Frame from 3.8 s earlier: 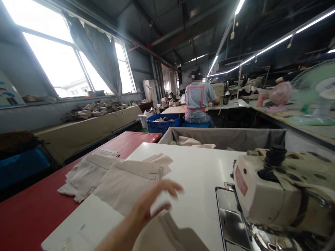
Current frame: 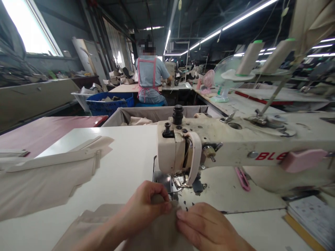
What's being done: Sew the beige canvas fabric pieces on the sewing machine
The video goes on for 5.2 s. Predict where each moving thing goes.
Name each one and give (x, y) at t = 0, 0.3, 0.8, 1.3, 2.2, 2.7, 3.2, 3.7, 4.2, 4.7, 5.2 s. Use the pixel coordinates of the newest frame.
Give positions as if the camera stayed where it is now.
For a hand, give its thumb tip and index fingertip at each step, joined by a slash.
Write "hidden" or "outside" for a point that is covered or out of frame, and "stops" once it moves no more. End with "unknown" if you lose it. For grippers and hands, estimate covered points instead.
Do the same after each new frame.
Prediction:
beige canvas fabric piece: (139, 231) (135, 212) (137, 205) (131, 207) (128, 215) (129, 208) (131, 209) (129, 214) (126, 208) (127, 192) (125, 184)
left hand: (169, 206)/(166, 207) (170, 185)/(170, 185) unknown
right hand: (191, 231)/(177, 225) (179, 196)/(173, 202) (179, 189)/(175, 200) unknown

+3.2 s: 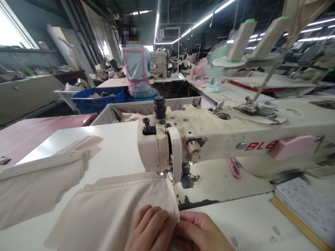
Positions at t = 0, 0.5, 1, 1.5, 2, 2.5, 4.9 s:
beige canvas fabric piece: (118, 213) (118, 217) (115, 211) (117, 193) (115, 186) (142, 214) (142, 189)
right hand: (170, 226)/(167, 231) (178, 230)/(173, 214) (173, 219)/(167, 227) (175, 205)/(165, 200) (179, 205)/(166, 189) unknown

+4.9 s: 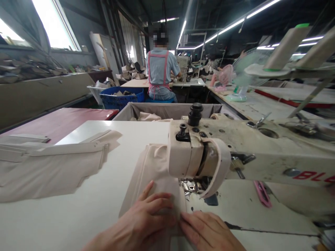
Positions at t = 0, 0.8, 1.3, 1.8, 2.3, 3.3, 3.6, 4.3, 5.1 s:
beige canvas fabric piece: (156, 192) (155, 158) (141, 206) (140, 205) (139, 204) stops
left hand: (169, 231)/(179, 226) (164, 178)/(172, 182) (172, 225)/(179, 213) (179, 217)/(177, 217) (187, 216)/(187, 224) (180, 200)/(188, 195) (182, 195)/(180, 202) (185, 198)/(185, 200) (182, 198)/(185, 201)
right hand: (191, 239)/(180, 225) (196, 228)/(182, 206) unknown

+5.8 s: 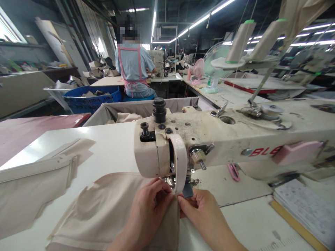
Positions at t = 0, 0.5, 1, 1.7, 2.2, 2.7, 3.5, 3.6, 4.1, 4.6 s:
beige canvas fabric piece: (117, 214) (117, 214) (119, 215) (118, 210) (114, 205) (110, 213) (114, 194) (113, 194) (110, 197) (110, 197)
left hand: (169, 193)/(169, 197) (168, 194)/(166, 200) (159, 189)/(161, 191) unknown
right hand: (177, 199)/(175, 208) (174, 199)/(173, 204) (176, 207)/(163, 195) (179, 208)/(164, 193) (183, 207)/(167, 197) (179, 233)/(167, 224) (183, 212)/(165, 199) (184, 213)/(165, 197) (181, 214)/(165, 199) (186, 213)/(166, 197)

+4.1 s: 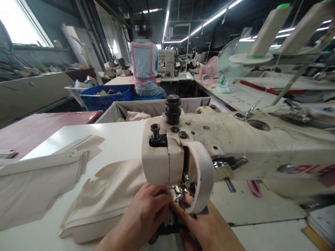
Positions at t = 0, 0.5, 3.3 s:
right hand: (189, 226)/(172, 207) (195, 226)/(173, 205) (199, 214)/(188, 214)

